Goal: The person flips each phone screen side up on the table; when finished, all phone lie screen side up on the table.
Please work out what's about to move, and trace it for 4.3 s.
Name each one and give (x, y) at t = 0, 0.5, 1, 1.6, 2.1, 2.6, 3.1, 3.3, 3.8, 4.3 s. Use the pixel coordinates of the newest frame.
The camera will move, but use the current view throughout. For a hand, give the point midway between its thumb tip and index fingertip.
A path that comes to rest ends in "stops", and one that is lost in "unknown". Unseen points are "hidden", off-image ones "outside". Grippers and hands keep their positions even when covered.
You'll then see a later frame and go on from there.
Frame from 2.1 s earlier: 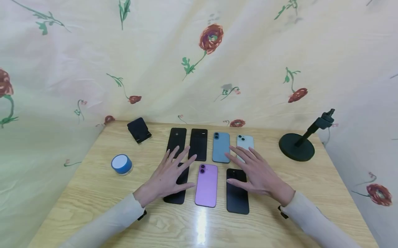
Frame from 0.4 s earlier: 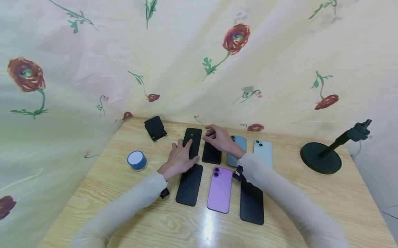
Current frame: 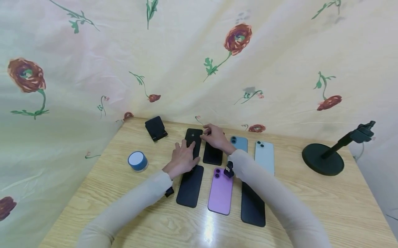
left hand: (204, 150) (204, 150) (204, 150) (202, 146) (199, 144) (198, 142) (193, 140) (190, 140) (187, 143) (188, 146)
right hand: (209, 131) (206, 131) (206, 132) (205, 130) (204, 126) (201, 133) (200, 138) (199, 139) (200, 142) (202, 143)

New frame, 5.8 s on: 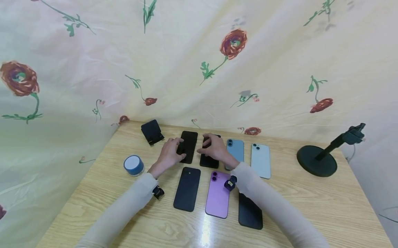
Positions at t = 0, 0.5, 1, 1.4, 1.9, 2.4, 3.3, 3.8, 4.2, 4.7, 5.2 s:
left hand: (191, 147) (202, 148) (214, 152) (221, 156) (223, 157) (223, 158) (221, 160) (221, 160) (221, 160) (221, 158) (222, 155)
right hand: (207, 143) (216, 140) (224, 139) stops

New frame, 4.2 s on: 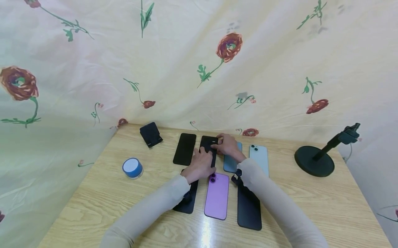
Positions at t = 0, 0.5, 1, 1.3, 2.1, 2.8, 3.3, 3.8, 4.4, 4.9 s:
left hand: (219, 161) (219, 159) (220, 156) (221, 155) (218, 150) (214, 149) (207, 150) (206, 153) (206, 155) (207, 156)
right hand: (221, 141) (221, 141) (223, 139) (225, 137) (221, 142) (220, 146) (218, 149) (219, 151) stops

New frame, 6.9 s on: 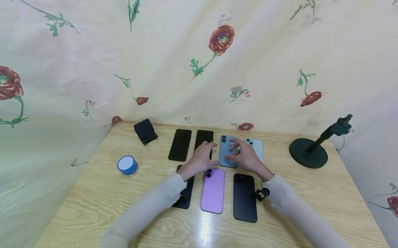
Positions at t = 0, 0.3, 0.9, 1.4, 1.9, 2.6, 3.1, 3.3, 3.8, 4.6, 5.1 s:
left hand: (225, 153) (231, 154) (240, 155) (243, 159) (243, 160) (243, 158) (243, 159) (243, 159) (244, 157) (242, 150) (242, 149)
right hand: (234, 148) (239, 148) (246, 141) (245, 137) (242, 139) (240, 140) (241, 140) (241, 140) (242, 139) stops

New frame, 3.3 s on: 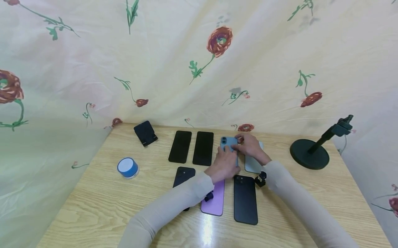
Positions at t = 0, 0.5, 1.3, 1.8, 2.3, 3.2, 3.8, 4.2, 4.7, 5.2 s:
left hand: (243, 160) (244, 158) (242, 151) (242, 150) (241, 148) (229, 150) (228, 152) stops
right hand: (241, 141) (242, 140) (244, 137) (243, 139) (241, 144) (239, 149) stops

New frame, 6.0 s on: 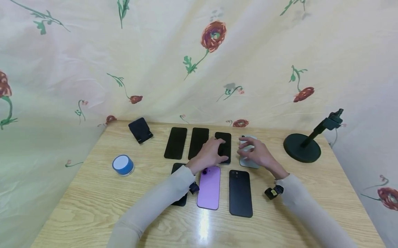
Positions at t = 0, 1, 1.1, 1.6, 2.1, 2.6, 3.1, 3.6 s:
left hand: (233, 149) (259, 161) (261, 162) (262, 162) stops
right hand: (245, 145) (263, 143) (264, 142) (264, 140) (262, 140) (262, 141) (262, 141) (264, 138)

